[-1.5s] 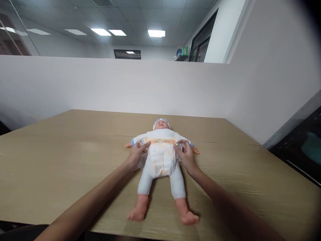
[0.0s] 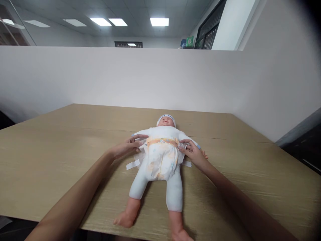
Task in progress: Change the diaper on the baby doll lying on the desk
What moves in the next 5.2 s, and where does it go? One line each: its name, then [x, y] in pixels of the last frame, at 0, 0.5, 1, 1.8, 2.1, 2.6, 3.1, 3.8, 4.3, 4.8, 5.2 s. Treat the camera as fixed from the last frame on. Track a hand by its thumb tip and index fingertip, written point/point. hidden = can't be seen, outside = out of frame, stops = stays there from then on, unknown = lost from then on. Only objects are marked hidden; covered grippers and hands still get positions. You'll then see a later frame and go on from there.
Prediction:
left hand: [143, 143]/[148, 138] [144, 143]/[149, 139] [141, 141]/[146, 140] [142, 143]/[139, 147] [142, 149]/[138, 151] [143, 143]/[146, 147] [144, 155]/[145, 148] [180, 150]/[177, 151] [181, 157]/[180, 151] [181, 158]/[181, 145] [181, 158]/[183, 141]
right hand: [179, 147]/[180, 143] [179, 147]/[180, 143] [179, 147]/[180, 143] [179, 147]/[180, 143] [179, 147]/[180, 143] [178, 147]/[180, 143] [178, 147]/[180, 143] [184, 159]/[187, 154] [182, 164]/[191, 166] [182, 148]/[188, 155] [180, 146]/[180, 154]

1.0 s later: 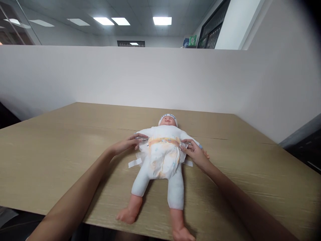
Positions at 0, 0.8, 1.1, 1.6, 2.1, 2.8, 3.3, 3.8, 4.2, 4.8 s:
left hand: [143, 140]/[148, 139] [144, 141]/[141, 146] [144, 148]/[141, 150] [145, 142]/[147, 146] [145, 153]/[147, 147] [182, 149]/[179, 150] [183, 157]/[182, 150] [183, 157]/[183, 145] [183, 157]/[185, 140] [180, 146]/[182, 141]
right hand: [180, 146]/[181, 142] [181, 146]/[182, 142] [180, 146]/[182, 142] [180, 147]/[182, 142] [180, 147]/[182, 143] [185, 158]/[189, 154] [183, 163]/[192, 166] [184, 147]/[189, 155] [182, 146]/[182, 153] [182, 147]/[182, 151]

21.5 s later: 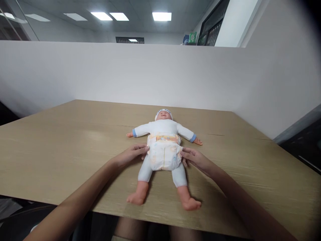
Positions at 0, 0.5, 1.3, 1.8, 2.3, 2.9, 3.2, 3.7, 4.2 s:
baby doll in white outfit: [164, 143] [164, 143] [164, 143] [164, 143] [164, 143] [164, 143] [163, 143] [174, 159] outside
white diaper with orange print: [165, 153] [162, 152] [162, 152] [162, 152] [163, 152] [163, 152] [163, 152] [187, 177] hidden
left hand: [150, 147]/[146, 156] [145, 141]/[146, 151] [147, 143]/[145, 148] [149, 146]/[146, 149] [147, 145]/[152, 139] [144, 134]/[145, 125] [146, 132]/[141, 129] [149, 161]/[148, 151] outside
right hand: [180, 153]/[177, 157] [187, 143]/[188, 152] [177, 152]/[179, 151] [178, 153]/[178, 152] [181, 150]/[176, 142] [185, 136]/[185, 129] [183, 137]/[185, 131] [186, 150]/[182, 148] unknown

